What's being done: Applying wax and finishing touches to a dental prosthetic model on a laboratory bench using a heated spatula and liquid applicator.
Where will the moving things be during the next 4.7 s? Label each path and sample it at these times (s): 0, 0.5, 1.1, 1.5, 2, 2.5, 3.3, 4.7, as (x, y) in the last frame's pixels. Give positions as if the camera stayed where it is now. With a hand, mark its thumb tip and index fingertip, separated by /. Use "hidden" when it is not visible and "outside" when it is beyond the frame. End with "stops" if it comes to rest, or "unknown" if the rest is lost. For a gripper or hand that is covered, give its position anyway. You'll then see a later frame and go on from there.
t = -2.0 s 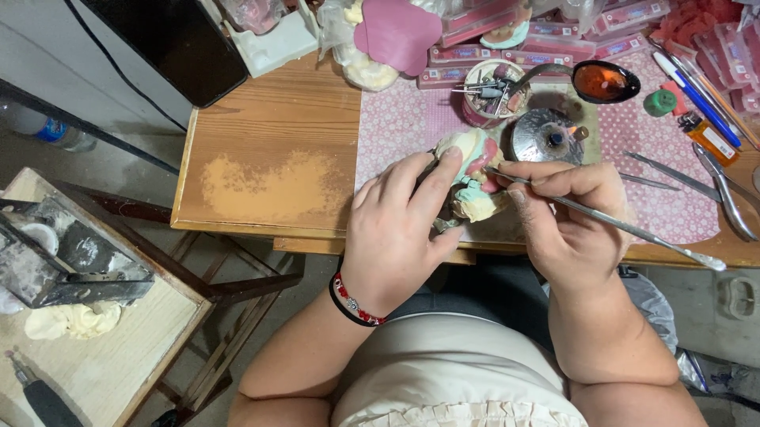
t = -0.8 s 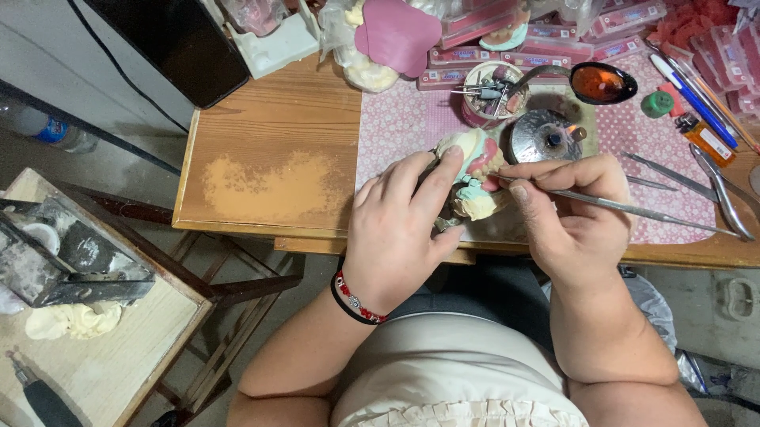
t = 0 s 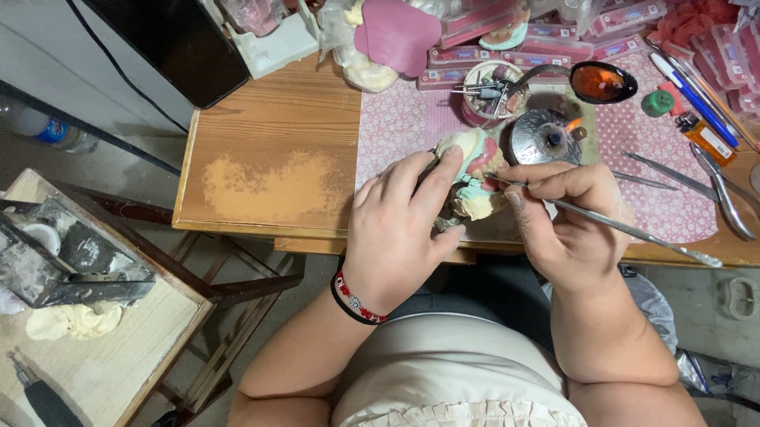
long metal wax spatula: (603, 221) (632, 193) (621, 192) (617, 197) (619, 194) (626, 177) (623, 184) (632, 173)
right hand: (520, 193)/(546, 194) (533, 177)/(567, 176) (527, 173)/(555, 175) (532, 176)/(562, 176) (529, 174)/(562, 175) (537, 161)/(569, 162) (540, 170)/(571, 169) (544, 163)/(575, 163)

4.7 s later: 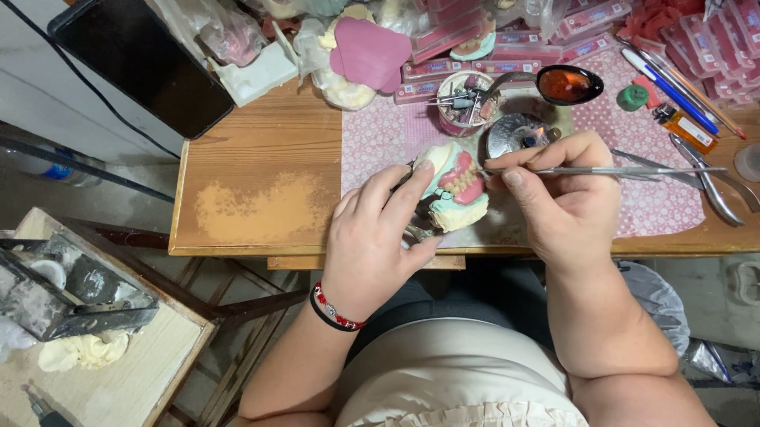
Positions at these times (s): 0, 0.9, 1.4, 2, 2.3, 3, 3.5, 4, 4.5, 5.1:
denture model on metal articulator: (452, 186) (453, 187) (451, 189) (450, 192) (453, 194) (455, 186) (455, 205) (444, 214) stops
long metal wax spatula: (603, 171) (632, 166) (703, 30) (714, 23) (676, 70) (624, 133) stops
plastic alcohol torch bottle: (749, 163) (749, 163) (749, 163) (749, 163) (749, 163) (749, 163) (712, 174) (524, 238) (525, 242) (539, 240)
left hand: (436, 238)/(429, 170) (435, 238)/(427, 170) (434, 238)/(424, 171) (433, 239)/(423, 172) (428, 241)/(423, 169) (438, 227)/(427, 156) (416, 238)/(468, 148) (390, 221)/(486, 132) (405, 239)/(478, 128) (398, 248)/(464, 124)
right hand: (513, 169)/(542, 167) (535, 171)/(568, 164) (631, 57)/(653, 44) (654, 42)/(683, 40) (718, 81)/(737, 74) outside (653, 192)/(725, 152) (504, 269)/(514, 198) (505, 270)/(510, 208) (520, 271)/(529, 206)

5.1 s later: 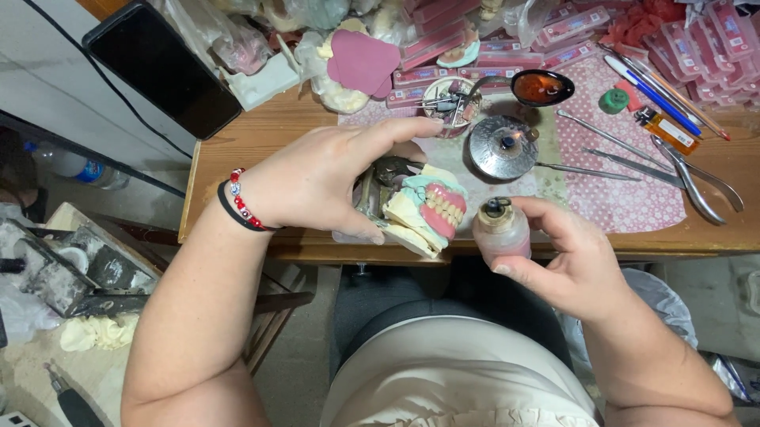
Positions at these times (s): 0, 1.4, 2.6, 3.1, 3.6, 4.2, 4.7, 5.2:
denture model on metal articulator: (422, 208) (423, 204) (404, 198) (403, 194) (409, 199) (403, 199) (405, 202) (424, 175)
plastic alcohol torch bottle: (501, 231) (499, 227) (493, 225) (495, 215) (490, 218) (498, 215) (494, 230) (475, 246)
left hand: (380, 240)/(434, 128) (396, 241)/(397, 134) (383, 252)/(375, 135) (380, 246)/(376, 133) (376, 236)/(390, 151) (368, 231)/(384, 157) (408, 248)/(376, 146) (418, 196)/(396, 136)
right hand: (498, 267)/(508, 205) (501, 263)/(508, 198) (486, 261)/(498, 198) (489, 251)/(502, 186) (481, 253)/(501, 189) (489, 255)/(511, 185) (492, 269)/(505, 203) (471, 287)/(479, 219)

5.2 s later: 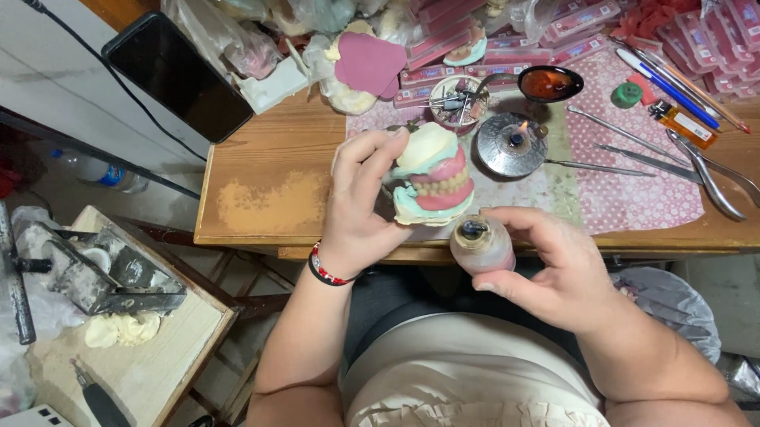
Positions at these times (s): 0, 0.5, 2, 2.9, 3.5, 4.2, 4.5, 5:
denture model on metal articulator: (430, 176) (434, 186) (425, 196) (403, 192) (421, 197) (426, 108) (425, 117) (412, 114)
plastic alcohol torch bottle: (481, 246) (626, 188) hidden hidden outside outside (526, 205) (441, 185)
left hand: (425, 196)/(401, 137) (432, 218)/(408, 150) (378, 202)/(390, 153) (391, 162)/(374, 138) (418, 197)/(404, 155) (422, 89)/(428, 96) (412, 101)/(406, 108) (413, 81)/(379, 102)
right hand: (478, 286)/(486, 218) (600, 219)/(644, 174) (448, 243)/(441, 167) (454, 278)/(456, 177) (482, 277)/(494, 168) outside (515, 238)/(546, 187) (455, 218)/(468, 166)

